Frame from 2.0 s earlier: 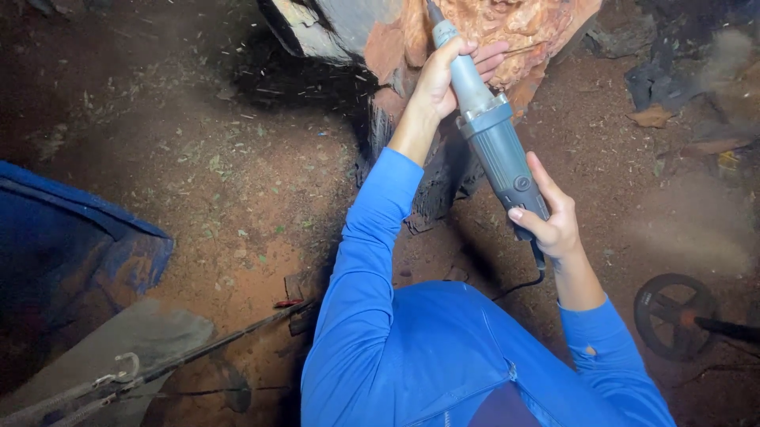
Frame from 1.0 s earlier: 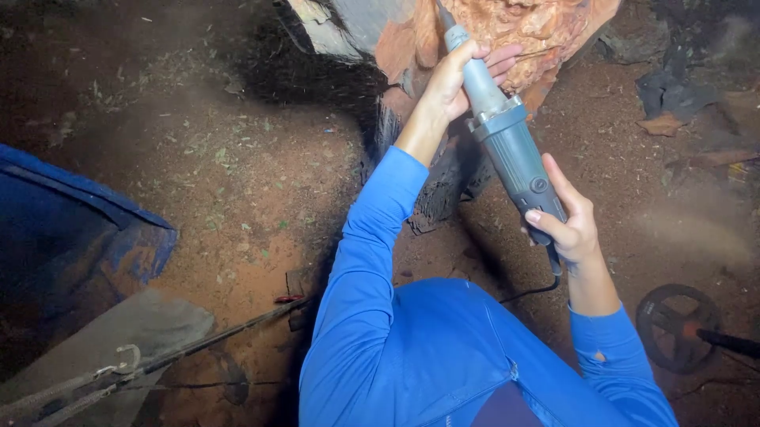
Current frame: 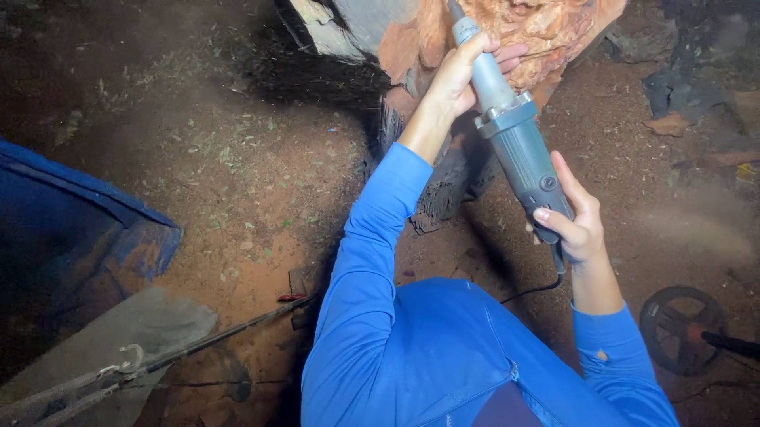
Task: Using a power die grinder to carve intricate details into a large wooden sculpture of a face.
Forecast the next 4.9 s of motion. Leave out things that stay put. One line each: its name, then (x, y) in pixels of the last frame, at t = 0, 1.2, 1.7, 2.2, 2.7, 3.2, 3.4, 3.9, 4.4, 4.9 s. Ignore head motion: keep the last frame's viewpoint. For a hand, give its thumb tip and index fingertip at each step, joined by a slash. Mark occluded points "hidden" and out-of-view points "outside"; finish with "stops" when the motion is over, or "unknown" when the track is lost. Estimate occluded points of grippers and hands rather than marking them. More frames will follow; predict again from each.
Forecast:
blue-gray electric die grinder: (511, 132) (526, 150) (524, 133) (526, 131) (512, 131) (513, 134) (512, 135) (509, 138) stops
right hand: (538, 213)/(557, 153) (550, 209)/(569, 149) (554, 215)/(569, 152) (553, 213)/(565, 152) (546, 214)/(564, 155) (550, 215)/(564, 155) (550, 217)/(562, 157) (545, 219)/(559, 160) (541, 222)/(555, 163) (537, 220)/(552, 162)

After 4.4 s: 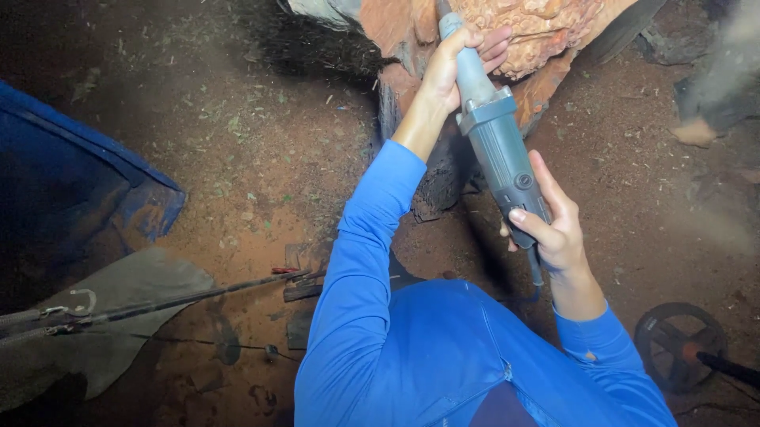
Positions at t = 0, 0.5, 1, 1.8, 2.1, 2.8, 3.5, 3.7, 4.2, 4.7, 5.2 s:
blue-gray electric die grinder: (490, 125) (489, 126) (485, 109) (482, 112) (481, 114) (481, 118) (482, 119) (481, 115) (486, 129) (501, 195) (496, 153)
left hand: (482, 39)/(472, 44) (485, 37)/(475, 39) (486, 3)/(506, 4) (482, 17)/(504, 13) (479, 21)/(477, 22) (480, 26)/(489, 25) (479, 29)/(482, 28) (478, 24)/(474, 27) (482, 41)/(486, 37) (486, 114)/(499, 107) (496, 47)/(500, 60)
right hand: (513, 212)/(537, 152) (509, 210)/(534, 151) (498, 198)/(530, 138) (496, 200)/(526, 140) (496, 201)/(524, 141) (498, 204)/(524, 146) (498, 205)/(525, 146) (497, 202)/(524, 143) (505, 216)/(527, 159) (529, 278)/(536, 223) (509, 239)/(537, 182)

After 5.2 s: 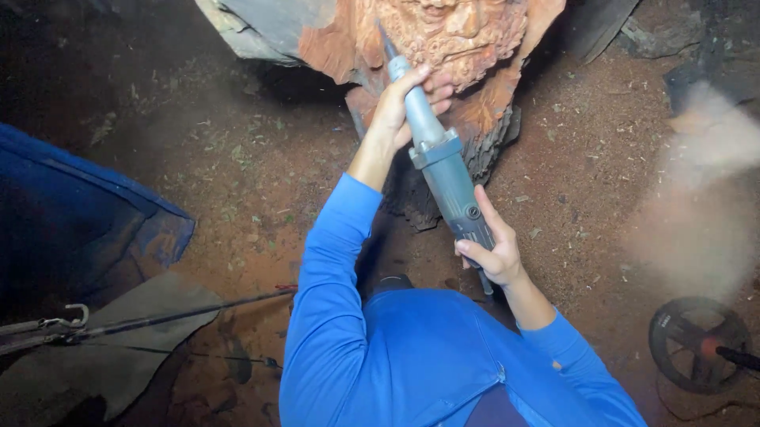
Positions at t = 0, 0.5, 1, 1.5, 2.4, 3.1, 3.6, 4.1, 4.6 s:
blue-gray electric die grinder: (441, 163) (410, 127) (412, 127) (410, 128) (411, 138) (414, 137) (414, 138) stops
left hand: (428, 68)/(435, 79) (408, 40)/(427, 38) (409, 43)/(433, 38) (407, 46)/(412, 48) (409, 57)/(405, 63) (411, 60)/(408, 60) (410, 61)/(404, 63) (411, 62)/(402, 66) (411, 66)/(410, 72)
right hand: (460, 241)/(481, 186) (415, 210)/(444, 155) (412, 211)/(442, 157) (414, 213)/(444, 158) (418, 219)/(446, 164) (421, 220)/(448, 164) (423, 219)/(449, 165) (427, 221)/(452, 168) (430, 223)/(454, 169)

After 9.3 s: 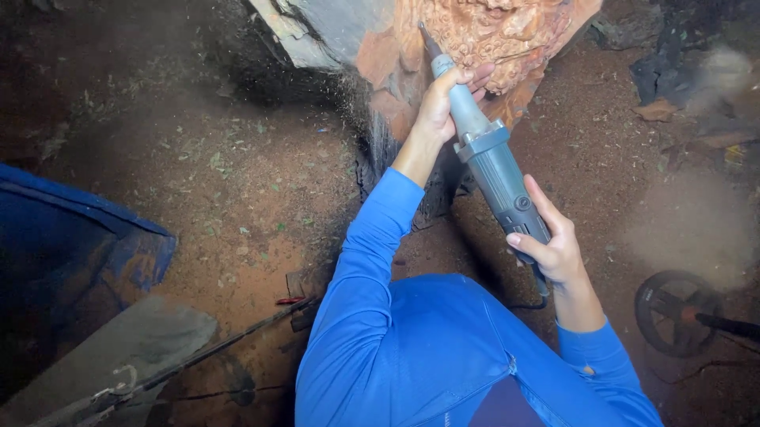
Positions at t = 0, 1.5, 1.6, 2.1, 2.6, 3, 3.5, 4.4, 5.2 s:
blue-gray electric die grinder: (487, 152) (484, 146) (484, 143) (482, 142) (484, 144) (485, 149) (486, 187) (472, 233) (532, 197)
left hand: (473, 74)/(465, 78) (470, 66)/(466, 68) (470, 62)/(473, 62) (471, 60)/(470, 61) (473, 60)/(471, 63) (476, 70)/(468, 72) (472, 105)/(481, 100) (475, 171)/(476, 167) (546, 97)/(552, 86)
right hand: (510, 236)/(529, 176) (506, 228)/(527, 169) (506, 226)/(527, 166) (504, 226)/(526, 167) (501, 228)/(523, 169) (502, 233)/(525, 174) (505, 264)/(524, 211) (548, 407)/(532, 406) (546, 269)/(564, 211)

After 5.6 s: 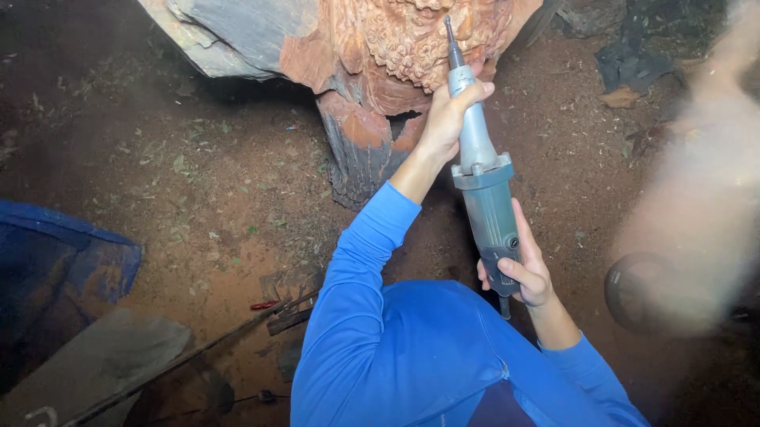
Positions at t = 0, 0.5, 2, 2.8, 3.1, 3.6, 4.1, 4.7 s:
blue-gray electric die grinder: (484, 187) (483, 187) (483, 187) (485, 204) (474, 193) (466, 182) (464, 204) (494, 219)
left hand: (489, 87)/(484, 82) (488, 88)/(484, 67) (487, 91)/(483, 92) (496, 115)/(498, 98) (470, 103)/(475, 103) (460, 87)/(474, 66) (426, 133)/(436, 138) (467, 155)/(470, 145)
right hand: (501, 261)/(516, 200) (498, 258)/(512, 198) (497, 258)/(512, 199) (495, 269)/(507, 215) (491, 262)/(507, 204) (482, 251)/(500, 192) (498, 272)/(495, 213) (542, 283)/(514, 235)

